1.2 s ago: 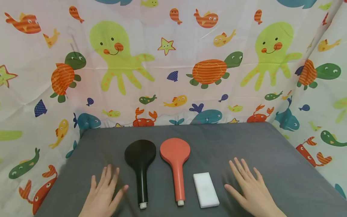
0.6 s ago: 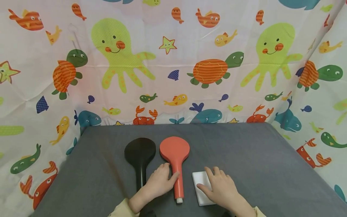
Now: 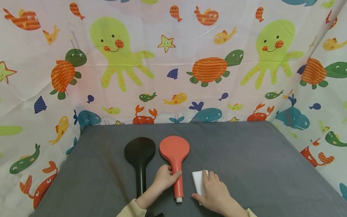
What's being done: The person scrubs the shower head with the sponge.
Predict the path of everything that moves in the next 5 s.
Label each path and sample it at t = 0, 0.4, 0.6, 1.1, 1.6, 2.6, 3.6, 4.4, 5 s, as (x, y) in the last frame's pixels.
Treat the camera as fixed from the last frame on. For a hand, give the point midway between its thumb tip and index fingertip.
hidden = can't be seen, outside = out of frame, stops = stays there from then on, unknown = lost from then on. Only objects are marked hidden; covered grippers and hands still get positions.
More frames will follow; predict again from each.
coral shower head: (176, 161) (177, 162) (180, 159) (193, 164) (191, 156) (189, 157) (187, 156) (184, 157) (179, 155)
white sponge: (202, 186) (205, 173) (196, 162) (191, 134) (181, 156) (187, 154) (205, 134) (199, 148) (195, 152)
left hand: (179, 171) (183, 174) (183, 175) (193, 180) (192, 178) (189, 175) (187, 173) (185, 171) (182, 169)
right hand: (199, 182) (203, 171) (194, 164) (191, 141) (185, 161) (191, 161) (205, 140) (202, 154) (197, 158)

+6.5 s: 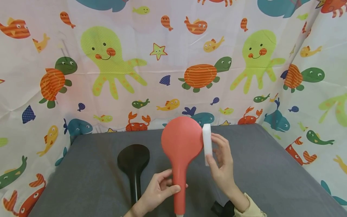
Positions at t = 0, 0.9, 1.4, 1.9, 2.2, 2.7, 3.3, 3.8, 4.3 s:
coral shower head: (181, 158) (193, 168) (192, 164) (188, 160) (185, 159) (180, 163) (187, 155) (185, 157) (178, 153)
white sponge: (208, 144) (212, 132) (219, 135) (210, 134) (216, 132) (185, 151) (179, 160) (213, 135) (204, 142)
left hand: (182, 177) (184, 182) (180, 178) (177, 174) (174, 172) (172, 172) (171, 173) (174, 171) (174, 166)
right hand: (209, 144) (217, 131) (223, 133) (211, 134) (216, 130) (187, 157) (181, 170) (212, 133) (207, 138)

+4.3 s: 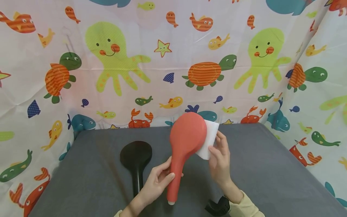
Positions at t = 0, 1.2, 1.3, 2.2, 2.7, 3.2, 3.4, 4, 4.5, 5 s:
coral shower head: (182, 151) (178, 158) (176, 157) (181, 163) (181, 159) (183, 163) (188, 166) (183, 162) (184, 163) (167, 147)
white sponge: (208, 140) (203, 139) (196, 145) (186, 151) (202, 138) (183, 142) (189, 132) (187, 151) (204, 135) (177, 180)
left hand: (177, 163) (179, 171) (178, 170) (183, 172) (183, 171) (185, 173) (188, 176) (184, 172) (186, 171) (170, 158)
right hand: (211, 136) (201, 141) (195, 148) (187, 155) (199, 140) (183, 148) (188, 138) (187, 155) (200, 137) (179, 185)

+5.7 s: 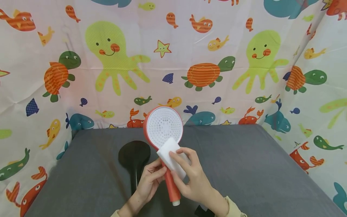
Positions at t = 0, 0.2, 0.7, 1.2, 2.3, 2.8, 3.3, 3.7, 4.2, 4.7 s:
coral shower head: (166, 148) (159, 144) (163, 145) (156, 147) (163, 149) (166, 153) (158, 149) (171, 155) (153, 144) (164, 150)
white sponge: (173, 157) (171, 177) (174, 160) (170, 183) (178, 173) (181, 163) (174, 178) (180, 154) (173, 179) (174, 155)
left hand: (170, 160) (164, 155) (168, 159) (163, 154) (169, 158) (172, 162) (167, 155) (178, 165) (162, 152) (172, 161)
right hand: (173, 163) (173, 183) (172, 165) (173, 188) (180, 169) (181, 161) (172, 179) (180, 155) (173, 182) (173, 160)

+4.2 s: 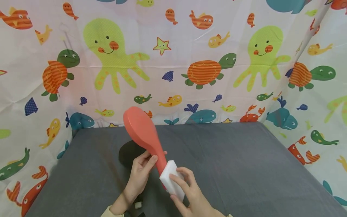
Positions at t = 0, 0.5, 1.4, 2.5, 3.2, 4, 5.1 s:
coral shower head: (152, 145) (163, 150) (164, 153) (155, 148) (165, 154) (170, 158) (154, 151)
white sponge: (173, 180) (173, 157) (174, 155) (168, 178) (180, 152) (189, 151) (171, 181)
left hand: (162, 152) (172, 161) (172, 162) (162, 155) (170, 161) (175, 165) (161, 154)
right hand: (172, 183) (172, 161) (172, 161) (168, 182) (181, 149) (191, 147) (170, 186)

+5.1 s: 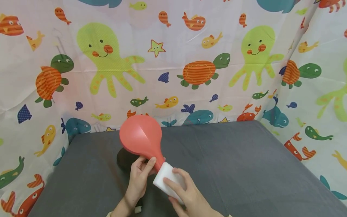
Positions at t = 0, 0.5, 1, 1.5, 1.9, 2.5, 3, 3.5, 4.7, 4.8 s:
coral shower head: (151, 153) (151, 153) (168, 164) stops
black shower head: (131, 169) (131, 169) (131, 169) (131, 169) (131, 169) (131, 169) (131, 169) (132, 168) (167, 169) (170, 172)
white sponge: (170, 182) (171, 187) (189, 178) (200, 182) (200, 184) (200, 186) (200, 186) (200, 185) (160, 168) (165, 158)
left hand: (158, 156) (159, 156) (171, 166) (173, 166) (174, 166) (171, 172) (135, 168) (138, 179) (165, 190) (167, 192)
right hand: (169, 187) (171, 193) (188, 179) (198, 181) (197, 185) (197, 185) (198, 177) (195, 184) (164, 178) (169, 167)

